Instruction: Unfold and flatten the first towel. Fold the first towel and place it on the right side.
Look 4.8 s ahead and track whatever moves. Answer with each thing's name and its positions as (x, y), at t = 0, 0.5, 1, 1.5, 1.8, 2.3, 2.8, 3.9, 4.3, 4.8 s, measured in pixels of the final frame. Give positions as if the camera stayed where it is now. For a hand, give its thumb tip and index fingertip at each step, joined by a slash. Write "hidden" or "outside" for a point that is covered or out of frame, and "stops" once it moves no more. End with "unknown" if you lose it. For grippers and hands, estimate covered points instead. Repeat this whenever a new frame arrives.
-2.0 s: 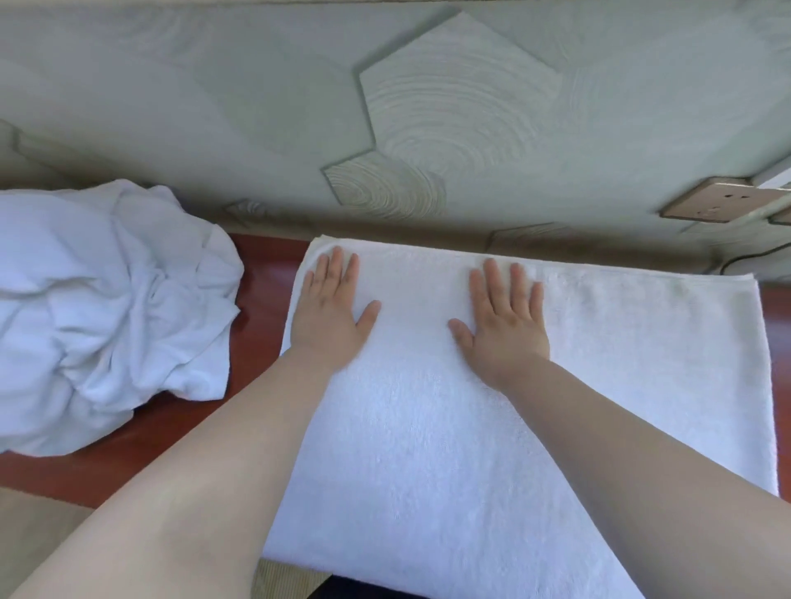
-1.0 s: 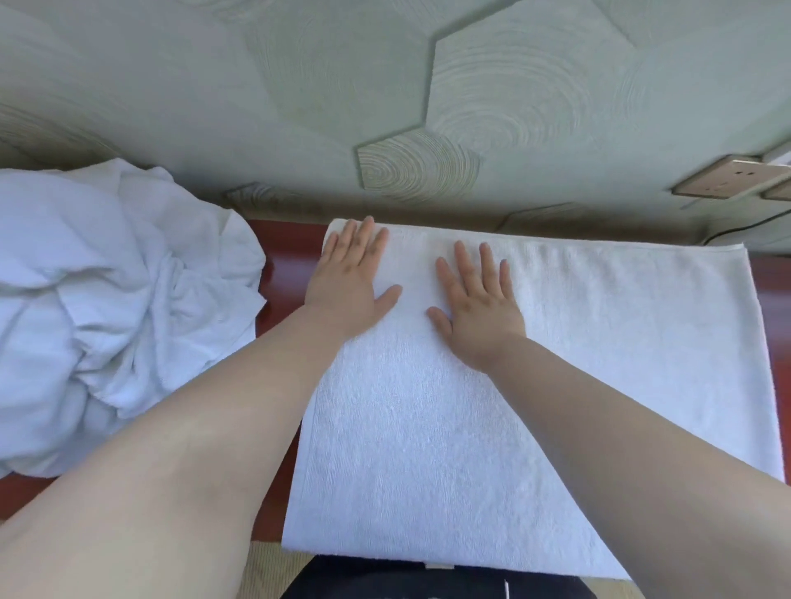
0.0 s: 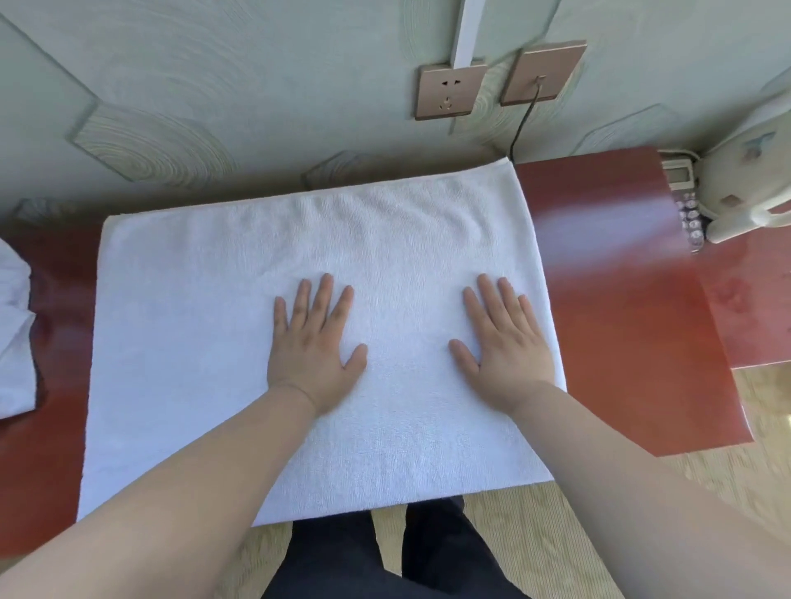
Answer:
left hand: (358, 342)/(342, 287) (353, 344)/(344, 299) (192, 509)/(167, 462) outside/(47, 571) (115, 537)/(121, 521) (186, 549)/(184, 536) (219, 567)/(220, 557) outside outside outside
right hand: (459, 338)/(474, 288) (458, 358)/(481, 305) (389, 471)/(404, 408) (336, 568)/(334, 510) (440, 538)/(448, 498) (521, 495)/(555, 463) (493, 493)/(503, 483) outside outside outside

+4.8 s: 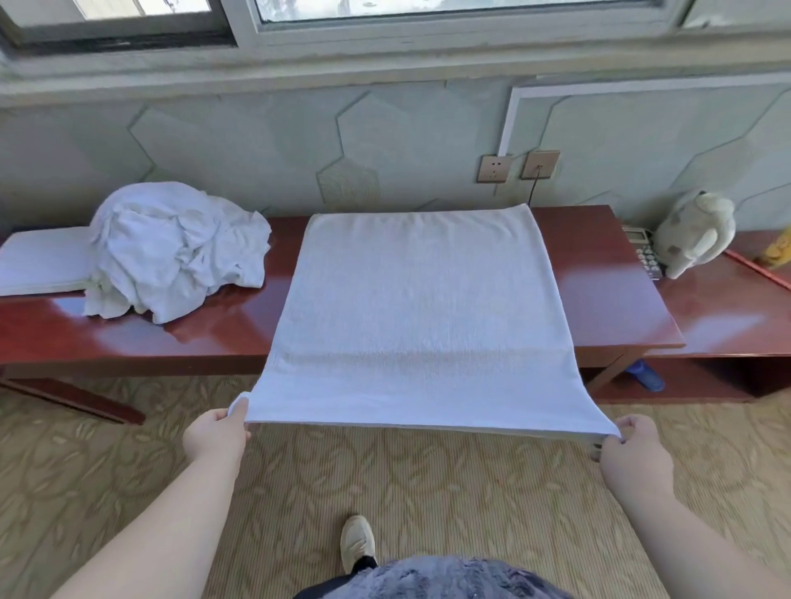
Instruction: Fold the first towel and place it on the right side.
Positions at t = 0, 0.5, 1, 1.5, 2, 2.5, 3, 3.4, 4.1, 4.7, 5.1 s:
left hand: (241, 398)/(241, 418) (239, 401)/(239, 413) (228, 414)/(231, 404) (229, 389)/(232, 389) (231, 297)/(233, 305) (268, 231)/(262, 226) (277, 190)/(278, 194) (287, 195)/(289, 199) (307, 215)/(307, 230) (305, 210)/(302, 223) (312, 212)/(305, 219)
right hand: (618, 444)/(615, 428) (628, 449)/(612, 439) (650, 444)/(628, 435) (677, 399)/(656, 388) (647, 286)/(631, 284) (567, 203)/(564, 203) (559, 169)/(560, 176) (538, 175)/(541, 182) (527, 214)/(527, 222) (524, 204)/(525, 214) (518, 205)/(525, 213)

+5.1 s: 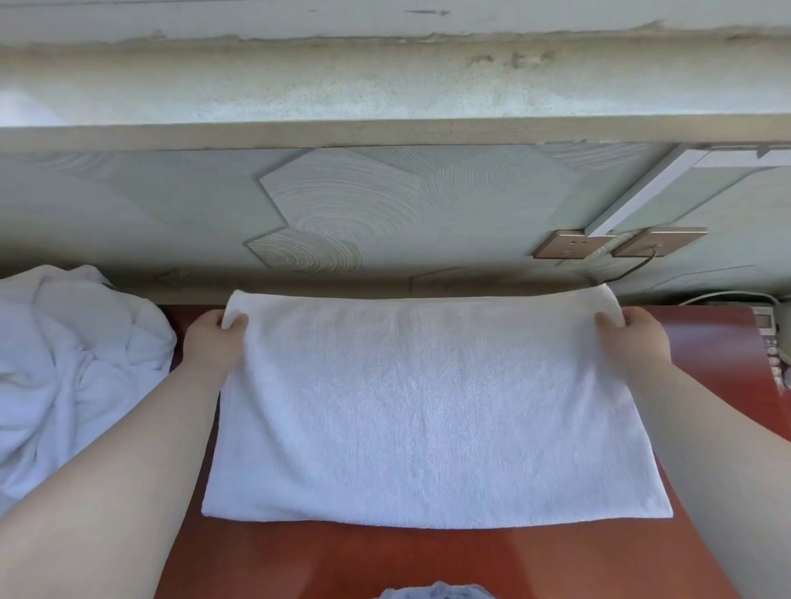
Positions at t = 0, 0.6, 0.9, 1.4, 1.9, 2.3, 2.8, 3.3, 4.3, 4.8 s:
left hand: (242, 313)/(233, 315) (378, 317)/(380, 298) (418, 307)/(413, 296) (404, 323)/(392, 289) (387, 465)/(380, 404) (389, 474)/(381, 419) (439, 333)/(433, 322) (423, 318)/(411, 325) (510, 387)/(513, 343) (571, 431)/(587, 381)
right hand: (604, 315)/(610, 321) (477, 314)/(477, 296) (451, 312)/(455, 298) (465, 321)/(474, 291) (473, 423)/(484, 366) (486, 481)/(491, 432) (473, 332)/(475, 318) (492, 315)/(499, 308) (604, 317)/(621, 317) (649, 423)/(663, 448)

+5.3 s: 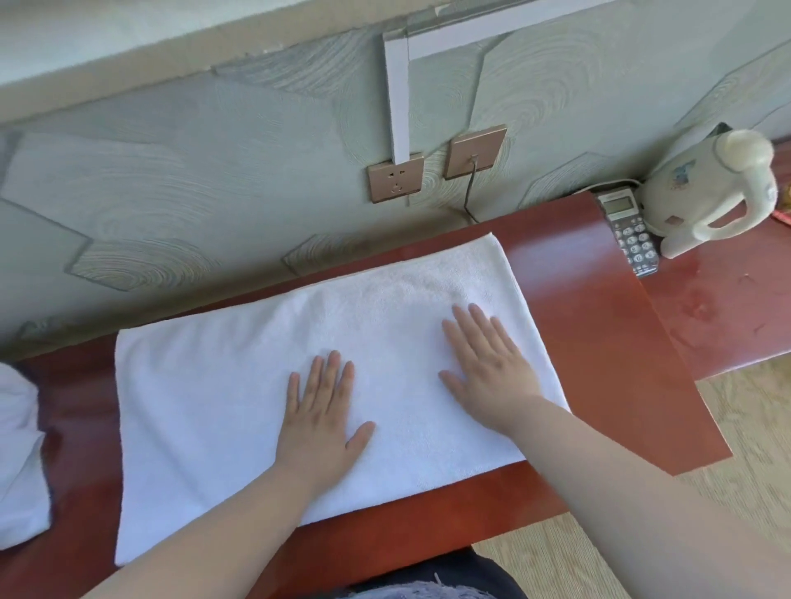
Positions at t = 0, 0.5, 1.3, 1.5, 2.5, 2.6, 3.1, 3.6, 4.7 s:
left hand: (365, 419)/(343, 367) (206, 443)/(177, 409) (127, 553)/(118, 541) (124, 552)/(114, 539) (100, 549)/(101, 586) (111, 551)/(112, 584) (99, 562)/(89, 565) (114, 537)/(85, 527) (132, 556)/(127, 558)
right hand: (447, 367)/(453, 319) (331, 343)/(353, 293) (128, 400)/(125, 351) (125, 401)/(126, 349) (164, 454)/(144, 410) (163, 454)/(144, 410) (189, 517)/(159, 483) (241, 571)/(195, 542) (124, 365)/(143, 332)

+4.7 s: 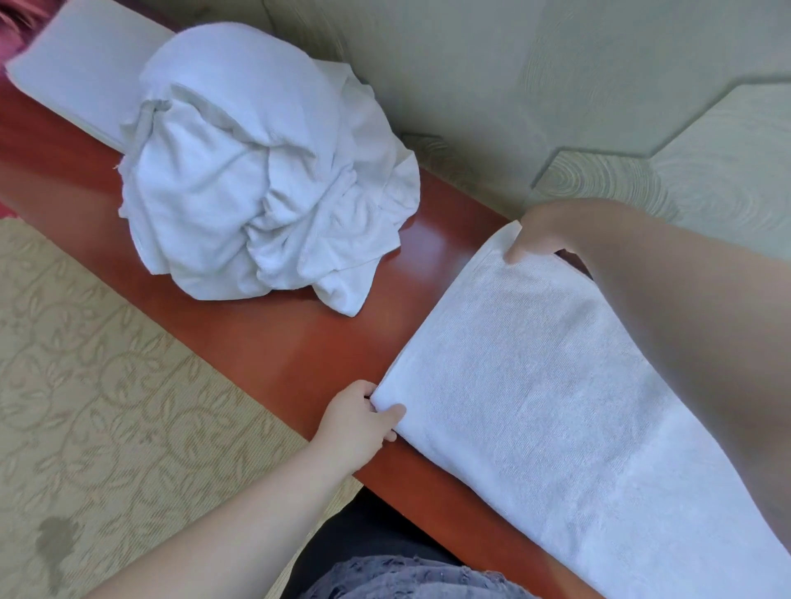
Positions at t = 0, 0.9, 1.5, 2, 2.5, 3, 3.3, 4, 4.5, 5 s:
left hand: (399, 406)/(388, 398) (486, 491)/(499, 499) (531, 549)/(538, 536) (451, 485)/(497, 424) (456, 465)/(474, 416) (418, 472)/(483, 430) (424, 473)/(476, 435) (500, 516)/(470, 436) (533, 522)/(536, 444) (496, 533)/(485, 457)
right hand: (509, 260)/(531, 242) (678, 274)/(657, 272) (693, 348)/(689, 333) (678, 358)/(675, 336) (608, 310)/(631, 317) (567, 290)/(568, 272) (566, 289)/(564, 264) (513, 454)/(499, 394) (600, 401)/(615, 347) (565, 433)/(584, 379)

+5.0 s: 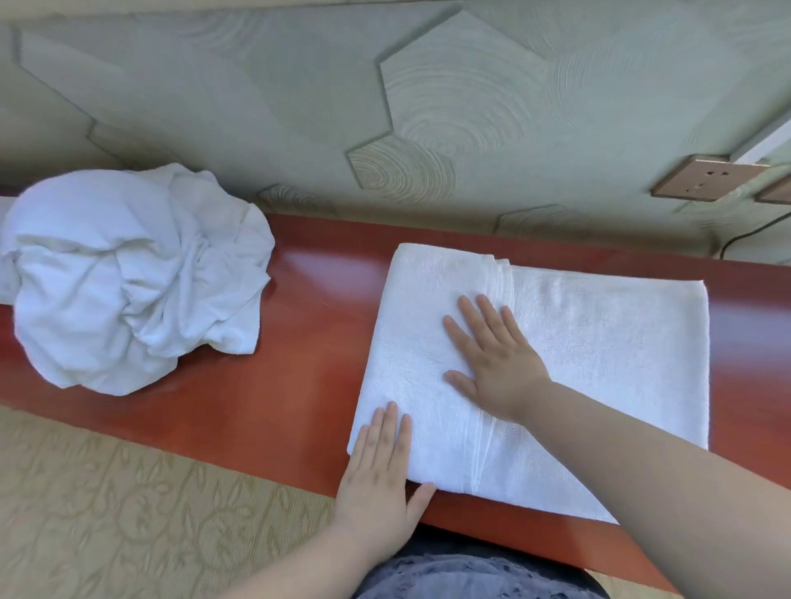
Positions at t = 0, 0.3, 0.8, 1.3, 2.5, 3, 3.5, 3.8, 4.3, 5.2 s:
white towel: (534, 380) (534, 380) (534, 380) (534, 380) (567, 411) (471, 372) (441, 368) (447, 367) (443, 368) (440, 370)
left hand: (428, 480)/(400, 420) (437, 354)/(422, 301) (478, 345)/(485, 297) (553, 470)/(563, 413) (681, 282)/(692, 290) (462, 215)/(483, 221) (385, 238)/(387, 223) (397, 249)/(396, 233) (409, 269)/(389, 268) (447, 272)/(425, 241)
right hand: (447, 368)/(451, 317) (451, 365)/(463, 314) (459, 435)/(473, 367) (633, 494)/(685, 451) (701, 544)/(707, 555) (451, 497)/(478, 496) (361, 487)/(370, 467) (356, 468)/(369, 452) (398, 454)/(416, 404) (460, 464)/(467, 469)

